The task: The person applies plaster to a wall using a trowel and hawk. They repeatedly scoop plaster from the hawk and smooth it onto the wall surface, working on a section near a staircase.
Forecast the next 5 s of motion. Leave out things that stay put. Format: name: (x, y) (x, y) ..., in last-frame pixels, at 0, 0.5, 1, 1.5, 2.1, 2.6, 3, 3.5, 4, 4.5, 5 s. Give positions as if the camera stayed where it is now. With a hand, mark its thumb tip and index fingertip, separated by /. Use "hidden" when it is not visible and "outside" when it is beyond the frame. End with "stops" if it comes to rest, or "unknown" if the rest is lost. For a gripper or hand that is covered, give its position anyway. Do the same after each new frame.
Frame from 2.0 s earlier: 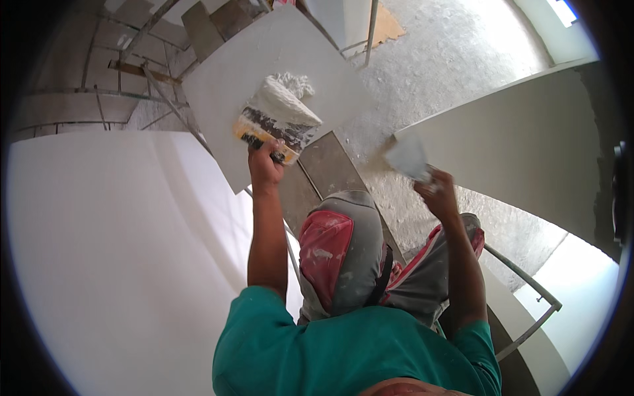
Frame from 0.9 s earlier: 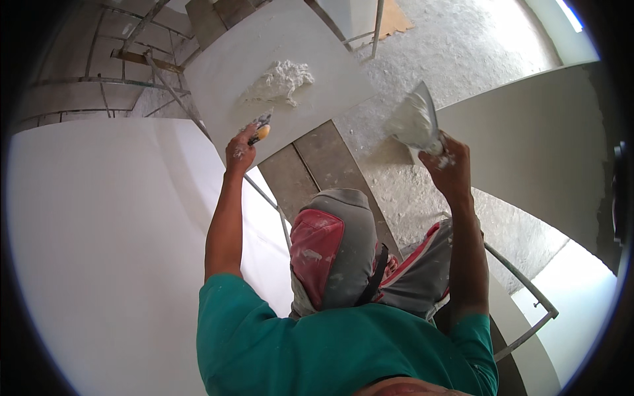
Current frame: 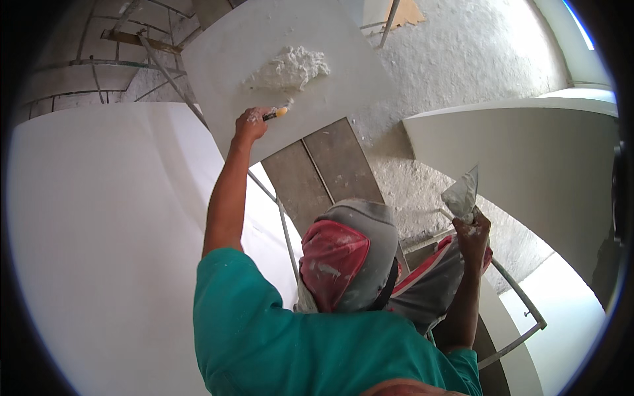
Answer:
wide plastering trowel with yellow and black handle: (278, 111) (250, 113) (298, 116) (399, 158) (564, 358) hidden hidden hidden hidden (602, 247) (602, 214)
metal putty knife: (464, 199) (465, 196) (451, 179) (457, 134) hidden hidden outside outside outside outside outside
left hand: (259, 116)/(267, 105) (250, 129)/(249, 121) (294, 125)/(290, 108) (395, 163)/(423, 137) unknown
right hand: (458, 220)/(462, 211) (458, 219)/(464, 209) (448, 202)/(451, 194) (461, 171)/(466, 161) unknown

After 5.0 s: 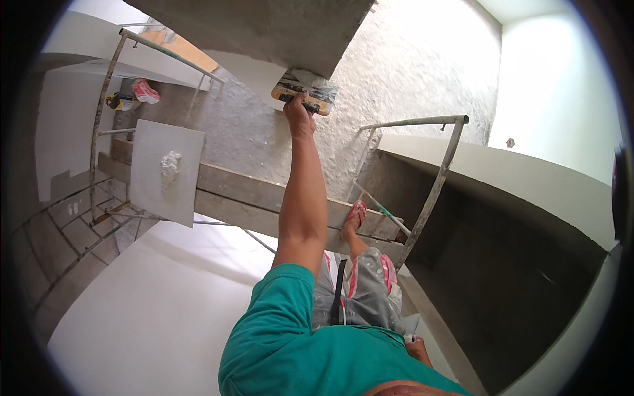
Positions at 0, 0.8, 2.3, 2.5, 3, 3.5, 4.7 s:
wide plastering trowel with yellow and black handle: (305, 92) (310, 81) (294, 121) (301, 103) (308, 85) (336, 50) (305, 109)
metal putty knife: (410, 326) (416, 309) (429, 308) (425, 320) (417, 318) (424, 294) (424, 315)
left hand: (303, 94)/(299, 87) (307, 78)/(300, 71) (292, 127)/(287, 119) (300, 105)/(297, 101) (308, 84)/(304, 81) (336, 32)/(326, 32) (305, 113)/(299, 108)
right hand: (402, 341)/(405, 340) (410, 326)/(412, 319) (421, 325)/(423, 320) (418, 335)/(420, 332) (414, 335)/(412, 330) (420, 312)/(419, 306) (417, 328)/(418, 326)

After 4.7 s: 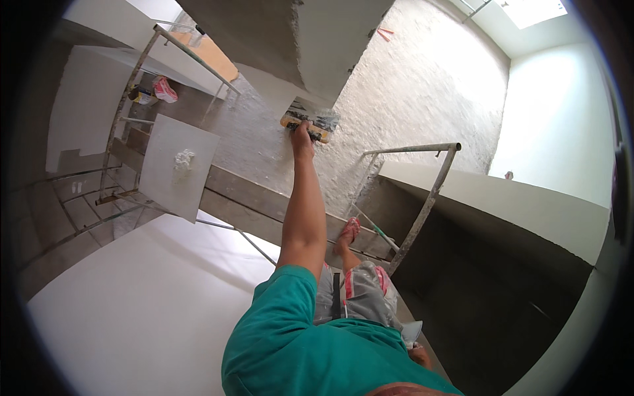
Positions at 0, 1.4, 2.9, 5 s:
wide plastering trowel with yellow and black handle: (310, 119) (358, 17) (331, 64) (303, 126)
metal putty knife: (411, 335) (414, 310) (408, 315) (415, 318)
left hand: (309, 123)/(306, 119) outside (332, 48)/(329, 54) (300, 124)/(294, 116)
right hand: (403, 347)/(405, 345) (407, 326)/(406, 321) (405, 333)/(403, 329) (408, 335)/(407, 330)

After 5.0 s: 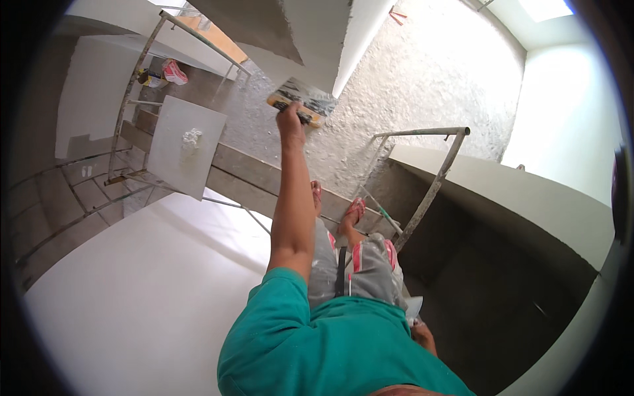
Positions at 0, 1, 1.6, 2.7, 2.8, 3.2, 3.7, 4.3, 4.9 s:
wide plastering trowel with yellow and black handle: (302, 102) (319, 61) (322, 88) (318, 98) (320, 93) (322, 80) (320, 11) (282, 85) (321, 85)
metal putty knife: (414, 310) (409, 314) hidden (408, 325) (407, 324) (406, 321) (410, 295) (417, 300) (405, 326)
left hand: (298, 100)/(294, 93) (317, 53)/(315, 53) (321, 85)/(320, 87) (316, 94)/(315, 95) (318, 89)/(318, 90) (322, 73)/(321, 75) outside (276, 77)/(275, 71) (320, 82)/(318, 82)
right hand: (405, 326)/(404, 321) (398, 331)/(398, 327) (399, 339)/(401, 334) (400, 341)/(402, 337) (399, 341)/(399, 337) (399, 338)/(398, 335) (406, 316)/(405, 312) (411, 317)/(412, 316) (397, 337)/(397, 333)

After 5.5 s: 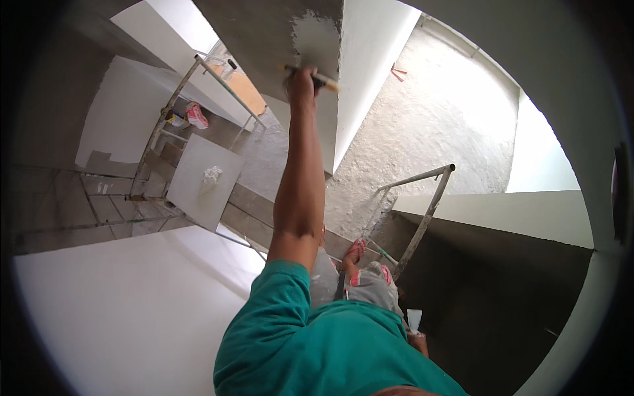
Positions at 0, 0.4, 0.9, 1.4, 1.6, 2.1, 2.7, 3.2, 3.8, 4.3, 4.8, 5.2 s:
wide plastering trowel with yellow and black handle: (312, 77) (317, 8) (310, 144) (324, 138) (325, 134) (314, 90) (306, 155) (315, 231) (348, 239) (300, 242) (325, 256) (381, 266)
metal putty knife: (414, 321) (420, 307) (421, 320) (402, 341) (401, 342) (418, 318) (441, 250) (397, 226) (410, 237) (407, 227) (424, 204) (411, 219)
left hand: (313, 65)/(312, 70) outside (307, 144)/(305, 142) (323, 136)/(321, 137) (324, 130)/(324, 131) (314, 80)/(313, 83) (299, 168)/(282, 137) (325, 256)/(295, 224) (316, 260)/(350, 239) (289, 255)/(301, 236) (313, 262)/(312, 250) (367, 274)/(363, 251)
right hand: (407, 335)/(407, 331) (414, 321)/(413, 317) (413, 335)/(415, 334) (393, 354)/(395, 355) (394, 355)/(396, 356) (411, 333)/(413, 334) (438, 271)/(441, 254) (414, 255)/(418, 214) (422, 260)/(425, 218) (419, 252)/(424, 216) (416, 236)/(433, 206) (403, 232)/(416, 210)

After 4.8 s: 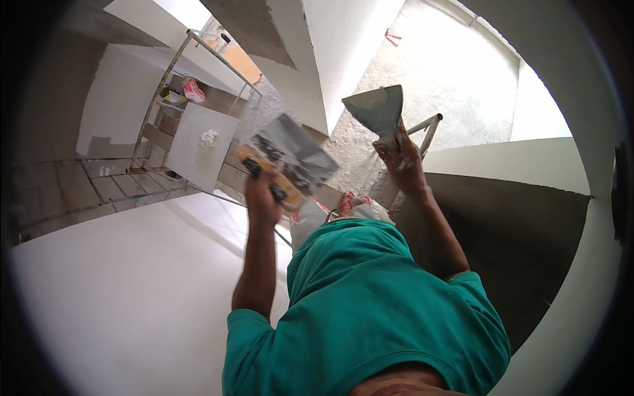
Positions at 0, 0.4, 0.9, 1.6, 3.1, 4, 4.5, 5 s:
wide plastering trowel with yellow and black handle: (287, 161) (333, 161) (289, 133) (271, 77) (298, 73) (303, 94) (311, 91) (317, 90)
metal putty knife: (380, 115) (371, 132) (390, 182) (382, 222) (419, 202) (421, 208) stops
left hand: (275, 166)/(276, 158) (318, 166)/(317, 150) (293, 142)/(280, 128) (272, 87)/(263, 76) (290, 73)/(297, 70) (301, 98)/(305, 96) (294, 61)/(306, 54) (316, 99)/(321, 90)
right hand: (376, 146)/(390, 116) (368, 147)/(373, 120) (389, 198)/(392, 186) (374, 231)/(376, 228) (415, 211)/(424, 208) (418, 216)/(426, 214) stops

